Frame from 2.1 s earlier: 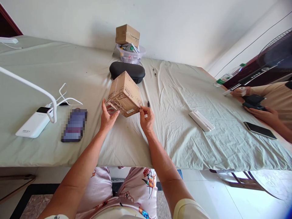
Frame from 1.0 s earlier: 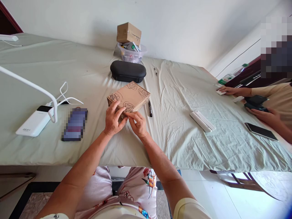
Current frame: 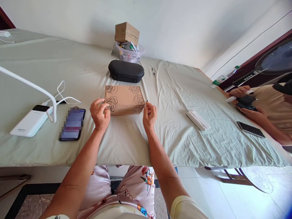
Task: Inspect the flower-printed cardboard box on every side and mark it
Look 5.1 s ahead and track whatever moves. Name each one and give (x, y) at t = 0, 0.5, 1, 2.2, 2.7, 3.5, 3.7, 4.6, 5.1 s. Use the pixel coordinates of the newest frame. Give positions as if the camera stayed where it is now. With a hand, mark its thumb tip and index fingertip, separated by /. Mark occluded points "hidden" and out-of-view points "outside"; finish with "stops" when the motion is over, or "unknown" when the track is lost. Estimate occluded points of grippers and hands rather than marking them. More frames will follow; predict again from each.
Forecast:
left hand: (105, 109)/(109, 106) (115, 108)/(116, 105) (123, 114)/(121, 107) (124, 115)/(121, 108) (114, 112)/(117, 110) (109, 106)/(109, 101) (116, 109)/(114, 102) (120, 116)/(121, 110) (112, 110)/(116, 106)
right hand: (145, 107)/(143, 103) (131, 115)/(128, 112) (134, 110)/(133, 106) (127, 115)/(123, 111) (139, 108)/(137, 104) (137, 110)/(135, 111) (129, 114)/(128, 114) (145, 106)/(142, 105) (138, 108)/(137, 108)

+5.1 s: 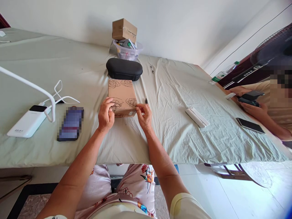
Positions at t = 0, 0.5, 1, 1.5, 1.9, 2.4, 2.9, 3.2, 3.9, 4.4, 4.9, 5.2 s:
flower-printed cardboard box: (122, 97) (122, 98) (121, 98) (121, 97) (118, 94) (126, 92) (127, 94) (125, 94) (124, 94) (124, 95) (125, 96) (128, 97)
left hand: (110, 109)/(114, 105) (117, 108)/(117, 103) (116, 108)/(116, 103) (116, 108)/(116, 103) (111, 106)/(110, 100) (112, 106)/(110, 101) (115, 111)/(115, 108) (114, 112)/(115, 109) (119, 113)/(115, 114) (117, 113)/(115, 115) (117, 114)/(115, 116) (120, 116)/(119, 118)
right hand: (136, 107)/(135, 106) (132, 109)/(135, 103) (130, 114)/(133, 104) (130, 115)/(132, 104) (130, 112)/(131, 103) (139, 106)/(137, 99) (135, 107)/(137, 99) (131, 112)/(132, 112) (130, 113)/(131, 113) (131, 112)/(130, 114) (129, 113)/(133, 109) (136, 111)/(141, 95)

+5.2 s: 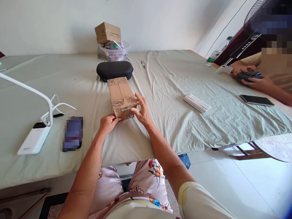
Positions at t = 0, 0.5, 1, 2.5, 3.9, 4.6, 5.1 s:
left hand: (118, 118)/(117, 120) (121, 119)/(119, 120) (120, 119)/(119, 121) (112, 115)/(112, 105) (118, 116)/(109, 102) stops
right hand: (130, 109)/(133, 93) (131, 107)/(130, 98) (131, 107)/(130, 98) (127, 111)/(126, 100) (141, 106)/(141, 102) (140, 107)/(139, 101) (141, 102)/(140, 98)

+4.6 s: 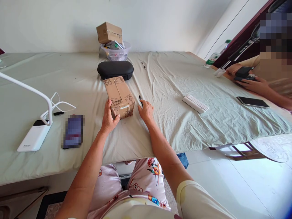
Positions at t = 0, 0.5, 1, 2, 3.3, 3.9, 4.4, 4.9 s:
black marker pen: (141, 100) (142, 100) (143, 98) (124, 120) (122, 117) (118, 117) (141, 100) (141, 102)
right hand: (140, 106)/(139, 101) (141, 102)/(140, 98) (142, 98)/(142, 96) (124, 123)/(122, 117) (127, 116)/(126, 113) (126, 117)/(125, 114) (141, 100)/(141, 96) (138, 107)/(140, 103)

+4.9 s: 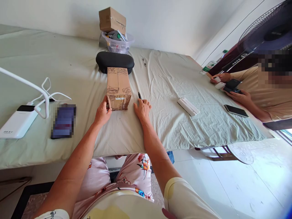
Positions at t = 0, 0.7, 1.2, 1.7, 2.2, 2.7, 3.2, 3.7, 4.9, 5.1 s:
smartphone with lit screen: (63, 121) (63, 121) (66, 119) (84, 118) (106, 117) (112, 112) (78, 113) (73, 116) (70, 119) (70, 119)
left hand: (110, 109)/(108, 95) (89, 113)/(86, 104) (74, 120)/(53, 123) unknown
right hand: (135, 103)/(137, 99) (137, 104)/(138, 97) (142, 102)/(141, 97) (140, 101)/(140, 96) (118, 142)/(113, 136) (116, 133)/(118, 135) (118, 129)/(111, 123) (131, 105)/(128, 106) (128, 104)/(135, 92) (129, 105)/(133, 93)

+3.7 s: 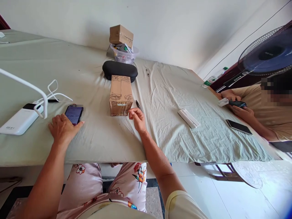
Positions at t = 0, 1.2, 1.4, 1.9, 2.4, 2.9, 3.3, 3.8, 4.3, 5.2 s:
left hand: (83, 121)/(70, 115) (105, 107)/(103, 103) (104, 107)/(103, 103) (105, 106)/(104, 103) (111, 108)/(109, 104) (114, 109)/(111, 104) (114, 109)/(111, 105) (113, 110)/(111, 106) (113, 109)/(111, 106) (112, 108)/(110, 104)
right hand: (130, 111)/(128, 112) (128, 111)/(136, 99) (129, 111)/(133, 100) (128, 110)/(129, 106) (128, 111)/(133, 102) (129, 111)/(129, 105) (129, 111)/(129, 104) (130, 111)/(128, 106) (129, 111)/(128, 105) (127, 111)/(130, 102)

